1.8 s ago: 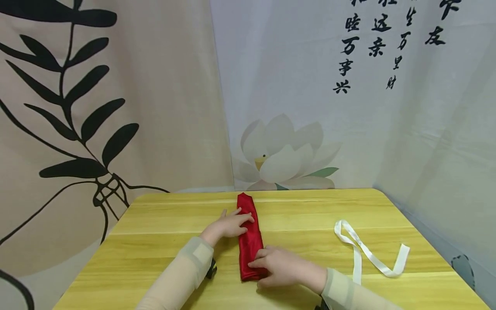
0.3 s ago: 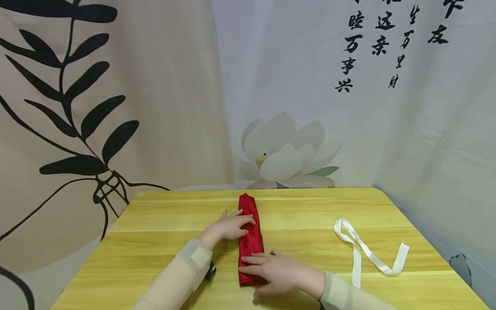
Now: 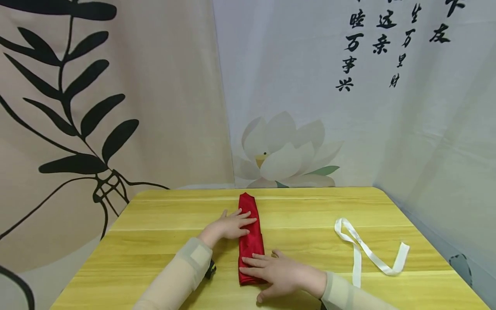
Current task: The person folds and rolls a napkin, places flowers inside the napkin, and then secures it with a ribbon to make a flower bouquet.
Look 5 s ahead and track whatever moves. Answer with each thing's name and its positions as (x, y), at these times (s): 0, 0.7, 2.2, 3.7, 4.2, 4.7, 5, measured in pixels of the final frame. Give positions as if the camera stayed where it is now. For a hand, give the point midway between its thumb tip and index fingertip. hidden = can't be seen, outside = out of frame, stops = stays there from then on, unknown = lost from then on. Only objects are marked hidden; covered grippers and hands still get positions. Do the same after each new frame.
white ribbon: (360, 242) (360, 242) (360, 242) (337, 231) (323, 226) (308, 225) (304, 222)
left hand: (248, 227) (249, 226) (311, 213) (316, 218) (300, 215) (279, 210) (267, 211)
right hand: (242, 284) (244, 284) (329, 214) (320, 215) (305, 211) (288, 215) (286, 216)

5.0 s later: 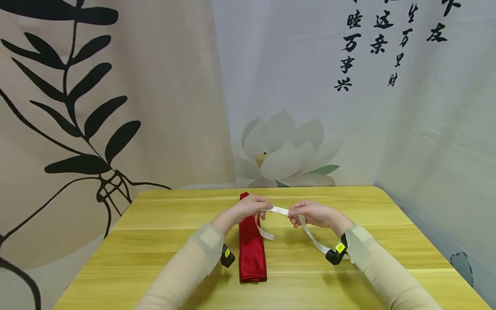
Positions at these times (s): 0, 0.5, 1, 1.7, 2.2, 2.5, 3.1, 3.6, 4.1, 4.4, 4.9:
white ribbon: (301, 220) (288, 217) (279, 215) (266, 209) (258, 209) (256, 208) (254, 219) (249, 226) stops
left hand: (266, 210) (254, 213) (241, 210) (221, 205) (205, 208) (201, 209) (191, 222) (182, 231) (184, 230) stops
right hand: (285, 215) (285, 221) (288, 222) (290, 216) (299, 218) (297, 214) (301, 220) (303, 225) (302, 225) (300, 220) (299, 216)

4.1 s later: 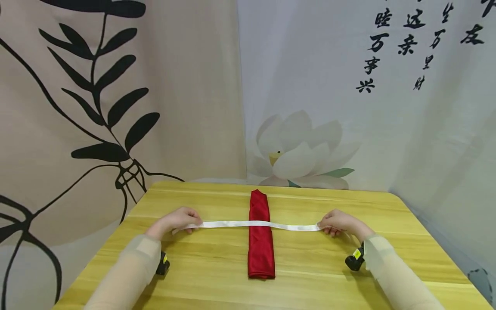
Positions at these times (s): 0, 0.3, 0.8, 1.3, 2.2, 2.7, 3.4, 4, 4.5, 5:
white ribbon: (260, 224) (260, 223) (259, 224) (259, 222) (259, 210) (257, 207) (257, 193) (257, 189) stops
left hand: (196, 223) (197, 222) (195, 219) (192, 216) (197, 203) (200, 202) (205, 193) (204, 190) stops
right hand: (314, 227) (312, 222) (312, 218) (310, 214) (307, 210) (305, 207) (300, 195) (300, 192) stops

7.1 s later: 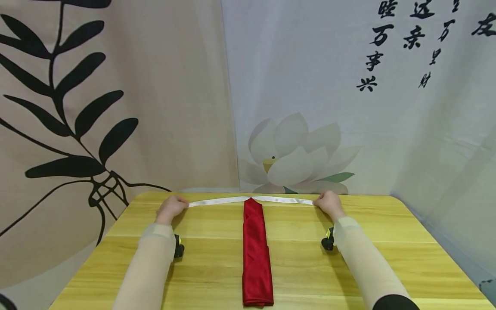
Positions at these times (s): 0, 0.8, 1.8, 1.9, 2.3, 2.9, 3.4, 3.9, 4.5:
right hand: (312, 204) (313, 203) (315, 202) (315, 202) (316, 202) (316, 204) (319, 203) (322, 200) (323, 204)

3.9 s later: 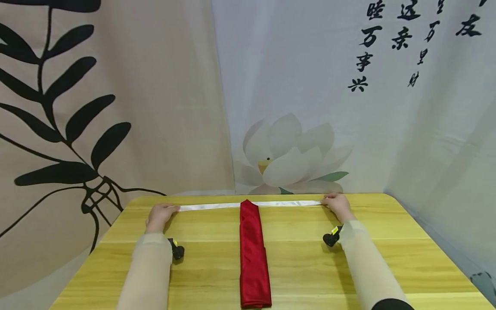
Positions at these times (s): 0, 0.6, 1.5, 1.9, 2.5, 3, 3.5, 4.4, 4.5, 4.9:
white ribbon: (250, 204) (250, 204) (251, 204) (250, 204) (251, 205) (250, 209) (250, 210) (250, 214) stops
left hand: (171, 207) (171, 207) (172, 206) (171, 206) (171, 208) (168, 212) (166, 213) (162, 217) stops
right hand: (317, 199) (318, 203) (317, 202) (316, 208) (318, 207) (321, 208) (321, 206) (323, 210) stops

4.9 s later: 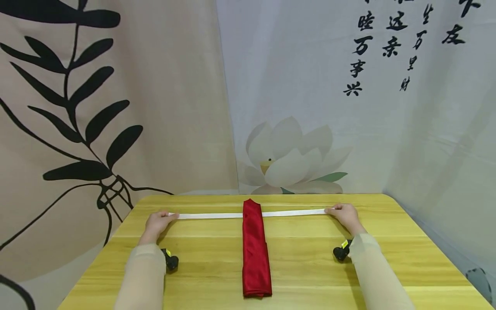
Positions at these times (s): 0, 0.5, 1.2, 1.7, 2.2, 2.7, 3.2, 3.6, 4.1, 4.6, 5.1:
white ribbon: (253, 214) (252, 217) (253, 220) (252, 223) (252, 224) (253, 226) (253, 228) stops
left hand: (169, 217) (167, 220) (165, 223) (163, 226) (162, 228) (162, 230) (160, 232) (158, 234) (161, 233) (167, 220) (175, 197)
right hand: (323, 212) (324, 214) (327, 218) (326, 219) (327, 222) (328, 223) (329, 225) (329, 226) (330, 223) (325, 214) (316, 198)

